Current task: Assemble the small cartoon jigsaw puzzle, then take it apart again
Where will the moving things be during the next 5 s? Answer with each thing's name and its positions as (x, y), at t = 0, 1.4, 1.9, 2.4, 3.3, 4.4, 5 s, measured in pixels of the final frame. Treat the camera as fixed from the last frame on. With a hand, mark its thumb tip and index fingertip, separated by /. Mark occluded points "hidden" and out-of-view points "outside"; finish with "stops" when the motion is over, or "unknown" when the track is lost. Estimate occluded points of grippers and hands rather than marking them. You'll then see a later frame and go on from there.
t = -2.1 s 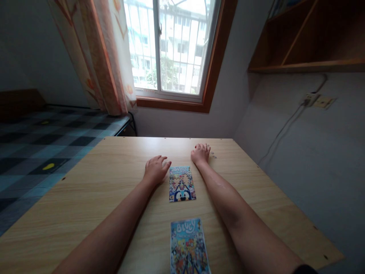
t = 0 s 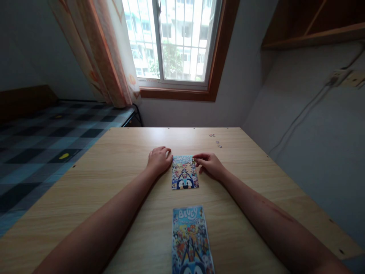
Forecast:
left hand: (172, 155)/(171, 152) (174, 155)/(173, 151) (178, 159)/(175, 151) (179, 160)/(176, 152) (177, 159)/(174, 152) (175, 153)/(174, 150) (176, 154)/(175, 151)
right hand: (195, 161)/(192, 159) (194, 163)/(194, 160) (187, 162)/(189, 158) (189, 163)/(188, 160) (190, 162)/(186, 160) (222, 146)/(223, 145) (222, 147)/(224, 146)

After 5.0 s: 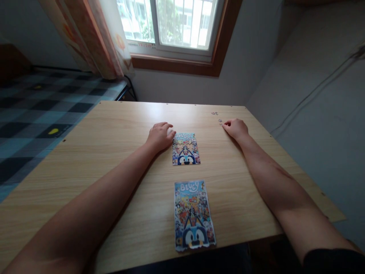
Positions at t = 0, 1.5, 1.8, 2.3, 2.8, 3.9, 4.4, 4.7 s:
tiny jigsaw piece: (222, 125) (192, 138) (188, 142) (187, 143) hidden hidden hidden hidden
tiny jigsaw piece: (220, 120) (220, 120) (220, 120) (220, 120) hidden (218, 122) (217, 127) (209, 128)
left hand: (174, 131)/(173, 128) (181, 139)/(183, 133) (183, 145)/(184, 143) (184, 145)/(184, 144) (183, 141)/(185, 142) (183, 141)/(187, 139) (174, 129)/(177, 127) (178, 131)/(181, 130)
right hand: (223, 125)/(225, 125) (194, 140)/(194, 138) (190, 144)/(189, 143) (190, 145)/(188, 145) (218, 115)/(217, 115) (220, 124)/(218, 121) (218, 126)/(219, 126) (208, 129)/(210, 129)

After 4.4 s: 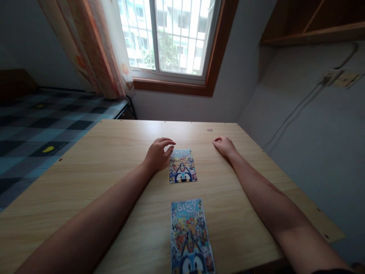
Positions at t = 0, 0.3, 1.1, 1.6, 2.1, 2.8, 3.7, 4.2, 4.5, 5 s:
tiny jigsaw piece: (214, 142) (206, 144) (191, 162) (187, 163) hidden hidden hidden hidden hidden hidden
tiny jigsaw piece: (211, 130) (211, 130) (211, 130) (211, 130) (211, 130) (211, 130) (207, 131) (204, 132) (209, 135) (192, 139)
left hand: (173, 146)/(176, 144) (176, 148)/(179, 147) (184, 163)/(187, 151) (183, 166)/(187, 153) (182, 162)/(186, 152) (186, 163)/(189, 156) (156, 135)/(161, 133) (156, 135)/(160, 134) (156, 136)/(161, 135) (160, 139)/(162, 137)
right hand: (214, 142)/(215, 141) (205, 145)/(206, 144) (191, 164)/(192, 162) (188, 164)/(187, 163) (197, 142)/(199, 142) (209, 141)/(213, 134) (207, 131)/(206, 131) (209, 134)/(208, 127) (212, 138)/(208, 133) (195, 142)/(189, 136)

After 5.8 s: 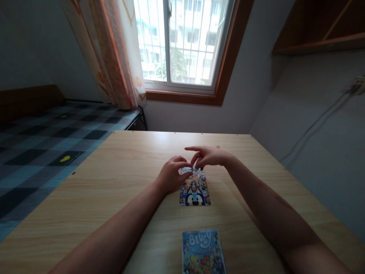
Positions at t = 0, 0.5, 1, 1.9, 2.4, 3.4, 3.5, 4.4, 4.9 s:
tiny jigsaw piece: (193, 168) (193, 168) (191, 171) (186, 179) hidden hidden hidden hidden hidden
tiny jigsaw piece: (218, 147) (218, 147) (218, 147) (218, 147) (218, 147) (218, 154) (218, 154) (201, 154) (186, 165)
left hand: (192, 172)/(193, 168) (190, 171)/(192, 169) (179, 167)/(184, 161) (184, 174)/(187, 164) (188, 177)/(188, 163) (185, 164)/(185, 160) (185, 165)/(185, 160) (184, 164)/(185, 160) (186, 164)/(188, 160)
right hand: (196, 169)/(184, 150) (194, 167)/(193, 164) (191, 173)/(195, 175) (188, 180)/(195, 179) (220, 143)/(220, 143) (220, 154)/(218, 153) (220, 155)/(218, 154) (204, 154)/(205, 150) (191, 165)/(191, 159)

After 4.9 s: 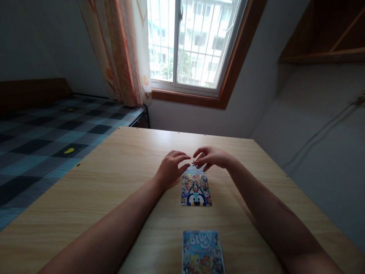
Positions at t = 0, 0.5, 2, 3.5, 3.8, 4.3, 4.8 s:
tiny jigsaw piece: (193, 163) (193, 162) (193, 163) (193, 182) (191, 182) (191, 183) hidden
left hand: (189, 164)/(191, 160) (190, 165)/(191, 163) (190, 162)/(191, 159) (188, 167)/(186, 158) (187, 167)/(186, 158) (187, 166)/(186, 159) (183, 156)/(182, 156)
right hand: (194, 165)/(193, 159) (193, 157)/(194, 157) (194, 166)/(194, 165) (193, 182)/(193, 181) (192, 182)/(192, 182) (191, 183)/(193, 181) (200, 173)/(200, 174)

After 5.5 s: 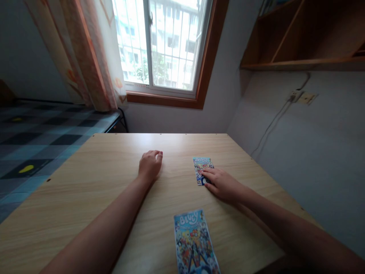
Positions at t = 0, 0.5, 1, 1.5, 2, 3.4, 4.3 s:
small cartoon jigsaw puzzle: (204, 170) (223, 164) (227, 147) (226, 143) stops
Bluey picture card: (194, 245) (194, 245) (194, 245) (194, 245) (194, 245) (241, 162) (245, 161)
right hand: (206, 184)/(199, 173) (227, 187)/(223, 174) (228, 160)/(228, 153) (226, 154)/(226, 148) (230, 153)/(230, 144) (243, 167)/(241, 162) (211, 187)/(207, 170)

